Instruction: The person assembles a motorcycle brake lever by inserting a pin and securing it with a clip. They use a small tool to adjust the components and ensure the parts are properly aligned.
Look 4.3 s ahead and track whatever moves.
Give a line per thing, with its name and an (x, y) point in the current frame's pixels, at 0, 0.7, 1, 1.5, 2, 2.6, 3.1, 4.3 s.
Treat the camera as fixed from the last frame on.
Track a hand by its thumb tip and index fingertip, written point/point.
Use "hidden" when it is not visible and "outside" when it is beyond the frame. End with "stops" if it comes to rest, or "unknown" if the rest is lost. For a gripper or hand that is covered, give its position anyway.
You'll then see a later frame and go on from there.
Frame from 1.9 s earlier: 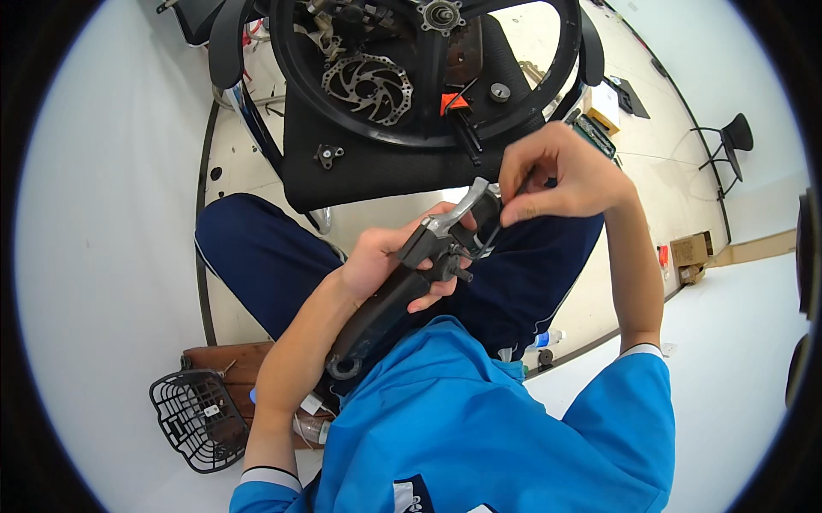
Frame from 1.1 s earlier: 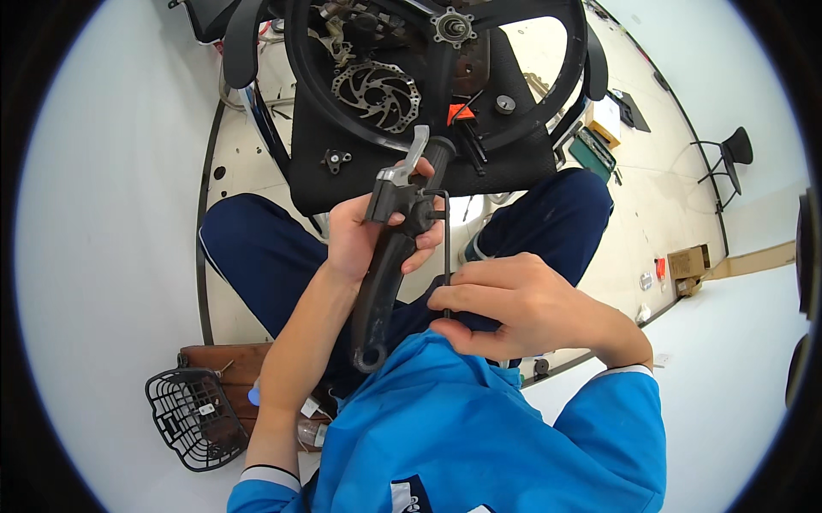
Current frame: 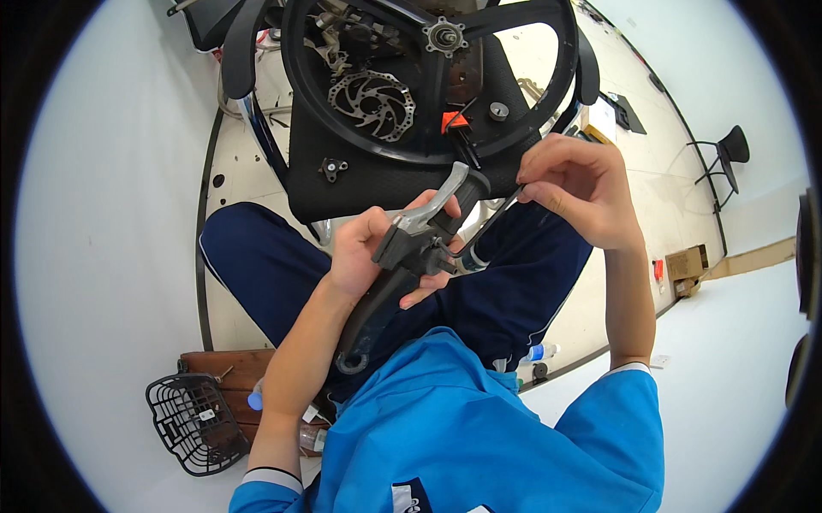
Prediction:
black handlebar with silver brake lever: (408, 260) (403, 250) (402, 247) (401, 257) (404, 264) (424, 287) (425, 274) (394, 251)
black L-shaped hex key: (493, 217) (452, 267) (460, 268) (484, 221) (453, 229) hidden hidden (472, 213)
left hand: (397, 226)/(455, 210) (398, 204)/(440, 186) (398, 200)/(435, 185) (395, 211)/(446, 198) (403, 220)/(450, 210) (424, 251)/(472, 219) (433, 231)/(463, 219) (381, 204)/(427, 195)
right hand: (529, 190)/(525, 176) (460, 344)/(440, 334) (453, 343)/(454, 334) (500, 237)/(506, 232) (458, 264)/(463, 257) (468, 283)/(494, 284) (470, 267)/(487, 276) (501, 218)/(488, 203)

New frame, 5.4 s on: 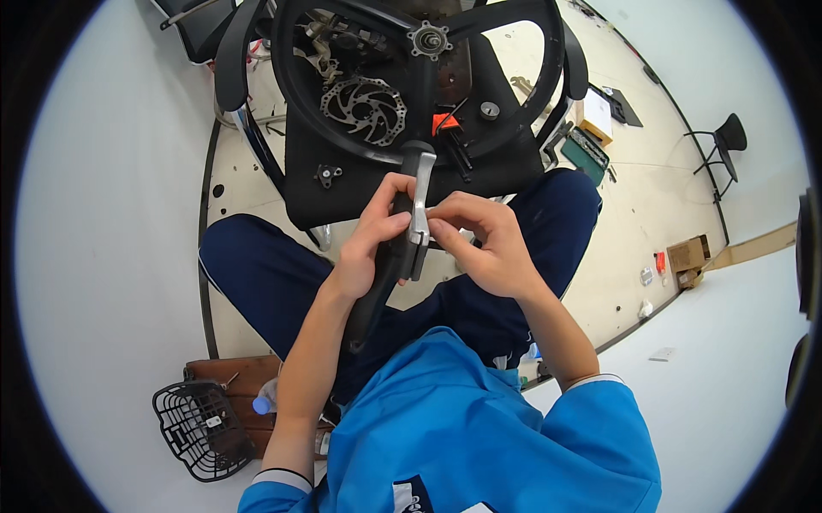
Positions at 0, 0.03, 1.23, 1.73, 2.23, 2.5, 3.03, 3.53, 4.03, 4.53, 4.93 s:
black handlebar with silver brake lever: (397, 250) (399, 251) (425, 259) (433, 262) (430, 268) (409, 285) (356, 228) (353, 219) (368, 168) (363, 153) (368, 155)
black L-shaped hex key: hidden hidden hidden hidden hidden hidden hidden hidden (514, 220) (441, 105) (432, 117)
left hand: (400, 216)/(419, 202) (403, 219)/(419, 204) (441, 277)/(443, 223) (444, 279)/(450, 224) (439, 284)/(444, 233) (418, 268)/(425, 247) (346, 201)/(369, 210) (358, 200)/(378, 210) (364, 119)/(397, 111) (350, 112)/(380, 104) (351, 120)/(384, 117)
right hand: (437, 230)/(430, 223) (436, 232)/(429, 225) (471, 256)/(464, 251) (469, 255)/(453, 249) (463, 264)/(455, 257) (470, 279)/(466, 267) (445, 214)/(452, 195) (444, 203)/(451, 197) (510, 235)/(513, 229) (423, 108)/(420, 107) (418, 122)/(416, 117)

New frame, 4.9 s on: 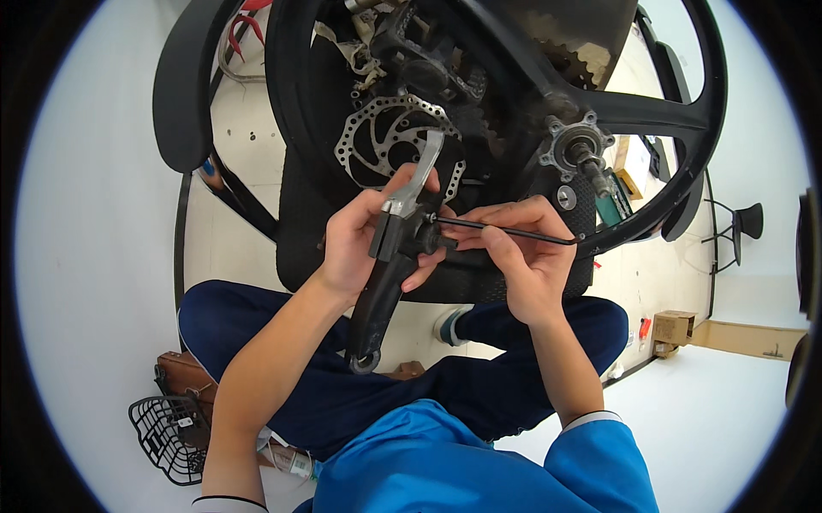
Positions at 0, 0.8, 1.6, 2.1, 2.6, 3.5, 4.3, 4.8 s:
black handlebar with silver brake lever: (399, 250) (399, 259) (407, 268) (402, 267) (404, 270) (412, 263) (406, 274) (403, 270)
black L-shaped hex key: (509, 231) (504, 255) (519, 225) (517, 236) (522, 264) (494, 233) (563, 238) (478, 247)
left hand: (385, 186)/(434, 186) (388, 206)/(433, 190) (403, 207)/(444, 210) (391, 207)/(437, 195) (395, 208)/(451, 213) (423, 240)/(440, 211) (389, 222)/(444, 209) (391, 216)/(445, 218)
right hand: (486, 231)/(486, 220) (464, 251)/(474, 247) (471, 241)/(477, 225) (476, 236)/(474, 229) (475, 257)/(473, 242) (458, 258)/(455, 250) (553, 224)/(502, 234) (482, 252)/(473, 262)

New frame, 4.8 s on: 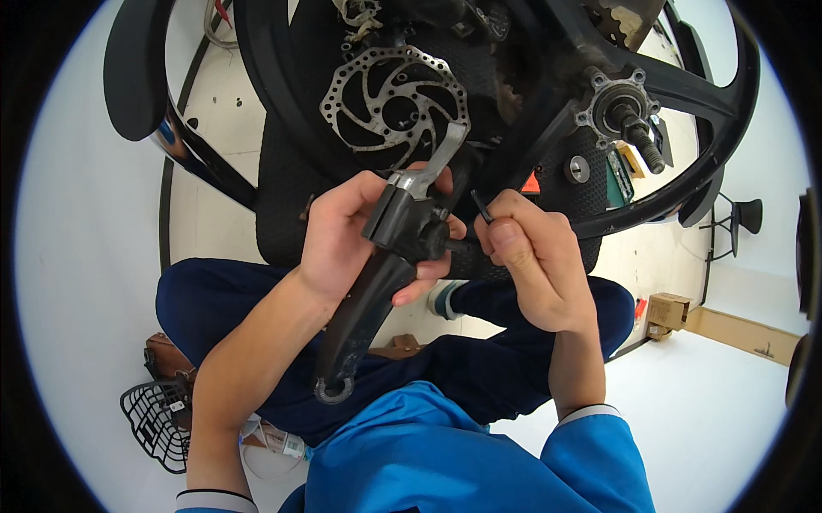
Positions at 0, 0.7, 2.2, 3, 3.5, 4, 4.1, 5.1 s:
black handlebar with silver brake lever: (398, 244) (395, 247) (380, 285) (362, 279) (370, 279) (361, 260) (361, 261) (378, 259)
black L-shaped hex key: (488, 218) (465, 238) (550, 233) (448, 274) (499, 229) (447, 240) (450, 278) (510, 256)
left hand: (385, 180)/(448, 184) (386, 185)/(455, 189) (396, 232)/(434, 238) (350, 202)/(427, 218) (370, 212)/(428, 220) (363, 193)/(414, 201) (362, 195)/(415, 202) (387, 210)/(419, 196)
right hand: (493, 225)/(481, 236) (469, 240)/(458, 263) (482, 286)/(506, 256) (470, 312)/(451, 292) (493, 274)/(465, 213) (441, 259)/(433, 234) (444, 264)/(433, 241) (449, 245)/(438, 244)

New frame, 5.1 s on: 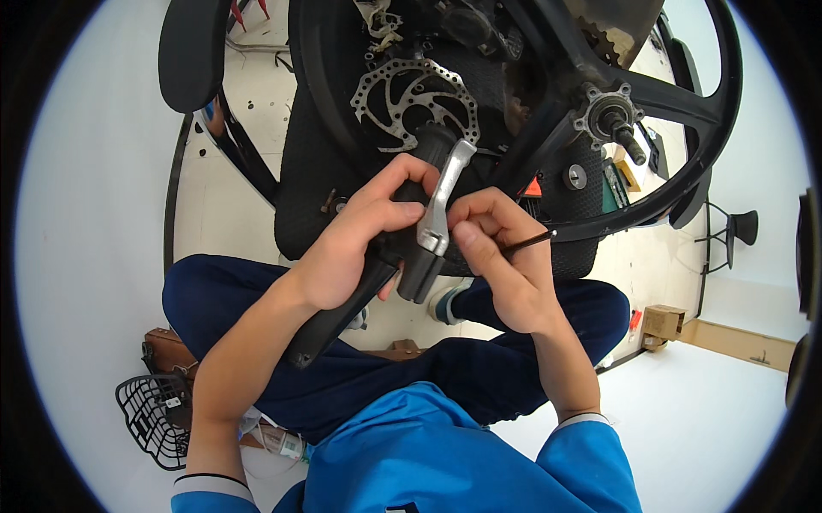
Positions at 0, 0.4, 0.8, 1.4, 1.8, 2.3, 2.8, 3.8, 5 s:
black handlebar with silver brake lever: (399, 246) (406, 246) (411, 246) (413, 248) (414, 253) (415, 250) (423, 256) stops
black L-shaped hex key: (516, 246) (509, 253) (507, 244) (486, 280) (492, 259) (488, 277) (485, 279) (498, 262) (493, 262)
left hand: (411, 200)/(437, 192) (420, 211)/(435, 202) (432, 235)/(446, 215) (409, 280)/(447, 206) (404, 286)/(448, 208) (410, 281)/(446, 202) (413, 288)/(453, 208) (410, 294)/(454, 207) (414, 289)/(450, 201)
right hand: (463, 236)/(453, 236) (449, 247)/(446, 241) (457, 263)/(464, 256) (477, 266)/(469, 255) (479, 263)/(456, 245) (474, 262)/(471, 247) (486, 272)/(454, 254) (486, 265)/(474, 255) (482, 264)/(472, 251)

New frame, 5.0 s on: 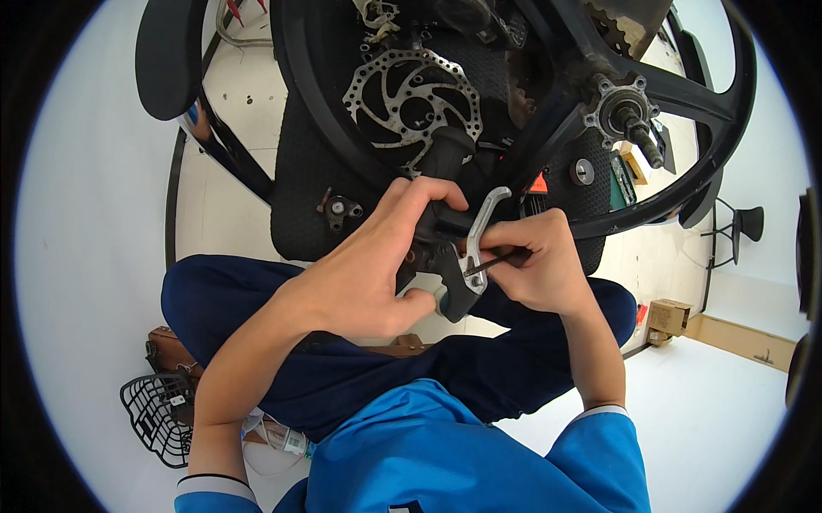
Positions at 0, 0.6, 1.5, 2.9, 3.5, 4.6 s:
black handlebar with silver brake lever: (421, 251) (420, 251) (410, 249) (410, 269) (404, 249) (411, 236)
black L-shaped hex key: (496, 262) (495, 272) (502, 238) hidden (502, 260) (502, 259)
left hand: (413, 292)/(450, 199) (410, 291)/(445, 200) (397, 246)/(433, 172) (404, 243)/(451, 200) (398, 248)/(433, 173) (409, 262)/(430, 180)
right hand: (484, 263)/(475, 250) (486, 269)/(476, 260) (449, 253)/(445, 244) (495, 255)/(481, 232) (461, 248)/(467, 243) (467, 248)/(460, 235)

